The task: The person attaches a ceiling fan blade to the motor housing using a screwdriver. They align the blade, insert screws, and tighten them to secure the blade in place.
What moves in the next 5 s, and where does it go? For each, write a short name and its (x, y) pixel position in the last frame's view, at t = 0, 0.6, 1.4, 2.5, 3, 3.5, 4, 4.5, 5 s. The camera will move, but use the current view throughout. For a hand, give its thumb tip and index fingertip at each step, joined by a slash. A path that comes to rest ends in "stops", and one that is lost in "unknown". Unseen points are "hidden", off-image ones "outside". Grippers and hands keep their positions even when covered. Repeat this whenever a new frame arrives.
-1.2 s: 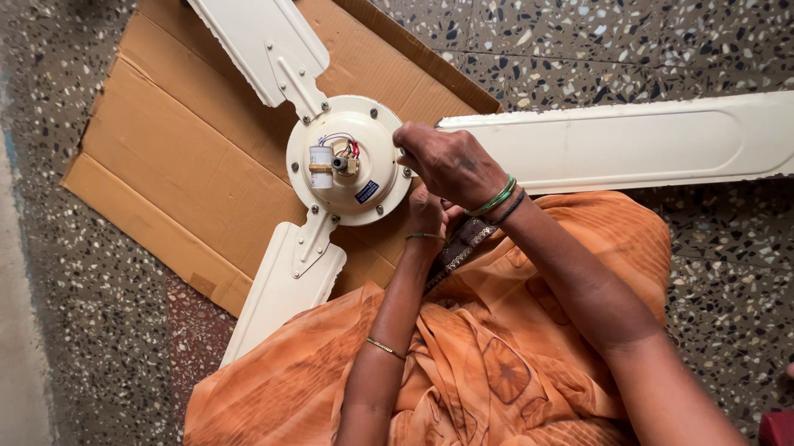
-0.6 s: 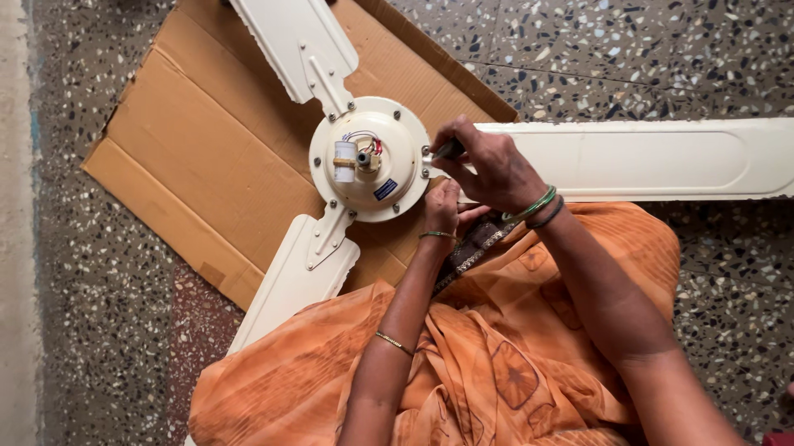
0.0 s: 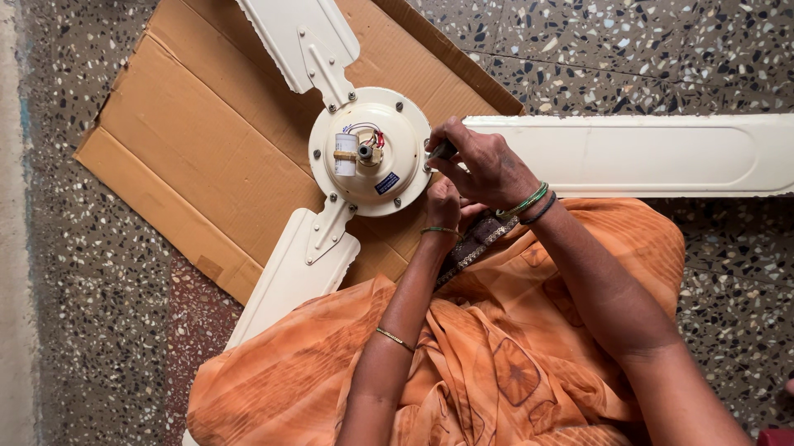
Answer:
dark-handled screwdriver: (442, 150) (438, 154) (442, 157) (449, 130) (446, 130) (439, 136) (437, 144) (429, 159) (437, 171)
left hand: (455, 180)/(469, 173) (454, 177)/(465, 173) (455, 172)/(465, 176) (444, 160)/(457, 168) (444, 160)/(459, 167) (449, 167)/(463, 164) (437, 165)/(441, 181) (416, 176)/(408, 164) (410, 169)/(407, 170)
right hand: (433, 164)/(437, 141) (423, 165)/(452, 147) (440, 166)/(434, 137) (438, 135)/(457, 114) (436, 139)/(454, 116) (433, 142)/(447, 125) (434, 150)/(445, 132) (427, 164)/(435, 149) (429, 176)/(441, 157)

